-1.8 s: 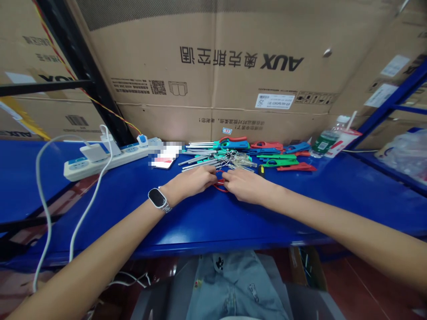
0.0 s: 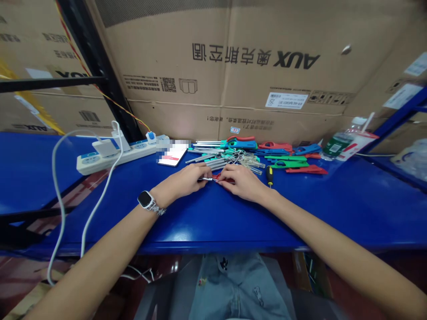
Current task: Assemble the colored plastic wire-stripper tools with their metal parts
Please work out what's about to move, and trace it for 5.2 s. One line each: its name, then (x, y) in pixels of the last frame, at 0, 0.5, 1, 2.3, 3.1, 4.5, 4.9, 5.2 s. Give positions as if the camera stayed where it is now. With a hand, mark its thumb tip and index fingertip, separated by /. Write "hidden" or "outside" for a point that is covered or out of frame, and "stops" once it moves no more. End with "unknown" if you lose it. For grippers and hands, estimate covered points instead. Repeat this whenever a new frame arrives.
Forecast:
red tool body with metal rod: (220, 180) (223, 182) (225, 182) (230, 183) (228, 184) (231, 186) stops
left hand: (206, 180)/(210, 181) (211, 180)/(215, 183) (212, 181)/(216, 184) (220, 178)/(219, 183) unknown
right hand: (220, 182)/(218, 185) (220, 183)/(219, 183) (219, 182)/(218, 186) (232, 186)/(231, 189) (231, 185)/(230, 189) (246, 191)/(233, 187) stops

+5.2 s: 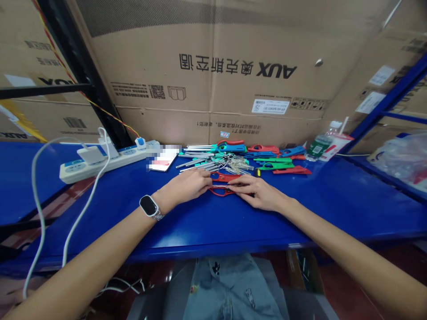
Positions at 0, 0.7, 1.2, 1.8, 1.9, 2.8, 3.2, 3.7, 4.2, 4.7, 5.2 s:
left hand: (210, 186)/(210, 188) (213, 186)/(214, 186) (224, 191)/(225, 192) (225, 191)/(224, 195) (225, 191)/(225, 196) (221, 193)/(225, 186) (214, 186)/(217, 191) (211, 191)/(217, 191) (211, 192)/(214, 193) (212, 193)/(221, 188) (211, 194)/(221, 184)
right hand: (237, 193)/(224, 191) (237, 196)/(225, 190) (238, 194)/(226, 190) (238, 196)/(228, 175) (236, 197)/(227, 175) (231, 200)/(223, 186) (226, 187)/(224, 188) (228, 186)/(225, 188) (230, 185)/(225, 188) (229, 186)/(226, 187) (222, 196)/(224, 191)

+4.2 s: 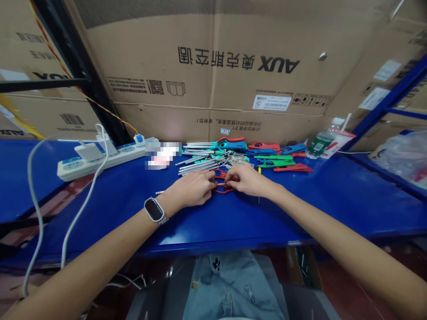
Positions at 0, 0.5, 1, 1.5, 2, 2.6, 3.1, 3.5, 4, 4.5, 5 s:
red tool body with metal rod: (223, 188) (225, 188) (222, 188) (219, 188) (219, 187) (217, 186) (211, 184) (211, 183) (213, 183) (215, 185) (216, 185)
left hand: (211, 190)/(214, 190) (212, 191)/(221, 185) (211, 192)/(222, 182) (201, 187)/(204, 189) (204, 185)/(207, 187) (199, 184)/(202, 184) (198, 182)/(201, 184) (196, 181)/(201, 182) (198, 181)/(202, 182) (200, 182)/(204, 183) (201, 183)/(205, 185)
right hand: (230, 183)/(226, 186) (229, 183)/(226, 185) (223, 193)/(224, 189) (223, 192)/(223, 190) (223, 191)/(224, 189) (217, 187)/(218, 184) (208, 184)/(208, 187) (208, 183)/(208, 188) (210, 183)/(209, 186) stops

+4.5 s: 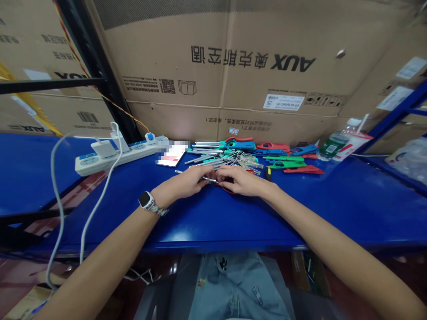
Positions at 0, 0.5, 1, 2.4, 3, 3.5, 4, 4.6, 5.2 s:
red tool body with metal rod: (225, 184) (225, 185) (225, 185) (227, 186) (226, 184) (227, 186) (227, 185) (230, 186) (233, 187)
left hand: (210, 180)/(214, 182) (211, 181)/(215, 184) (211, 182)/(215, 184) (212, 183)/(217, 185) (218, 184)/(220, 186) (219, 185)/(221, 187) (219, 184)/(220, 188) (220, 184)/(220, 186) (222, 184)/(223, 184)
right hand: (220, 183)/(222, 186) (221, 184)/(222, 187) (218, 184)/(221, 187) (222, 184)/(221, 188) (227, 186)/(219, 183) (228, 185)/(219, 181) (227, 185)/(223, 187) (224, 204)/(219, 185) (230, 174)/(231, 172)

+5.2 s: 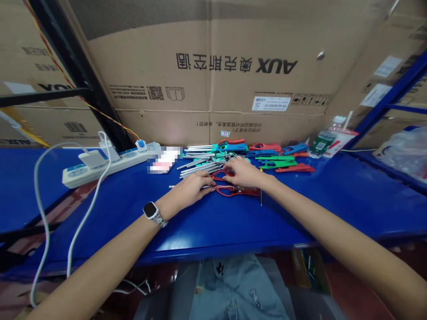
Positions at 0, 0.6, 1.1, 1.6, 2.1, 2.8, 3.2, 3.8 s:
red plastic cover shell: (231, 177) (246, 167) (232, 180) stops
left hand: (214, 188)/(216, 188) (209, 185)/(211, 185) (215, 184)/(214, 182) (212, 169)/(211, 173) (214, 167)/(214, 170) (230, 165)/(229, 160) (230, 160)/(219, 159) (225, 160)/(213, 173)
right hand: (223, 177)/(224, 175) (239, 156)/(235, 156) (225, 170)/(222, 169) (229, 157)/(225, 159) (220, 148)/(219, 149) (226, 155)/(230, 162) (222, 168)/(222, 163) (219, 173)/(218, 167)

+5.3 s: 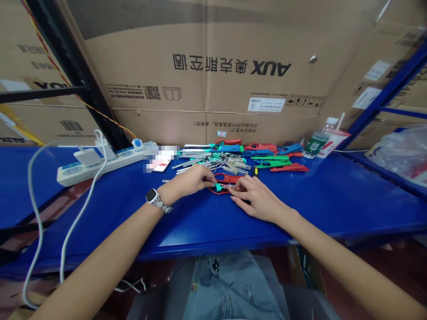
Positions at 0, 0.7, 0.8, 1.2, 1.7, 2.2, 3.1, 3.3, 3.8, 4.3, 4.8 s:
right hand: (232, 198)/(226, 194) (220, 191)/(220, 187) (217, 190)/(219, 188) (220, 188)/(220, 187) (220, 183)/(220, 183) stops

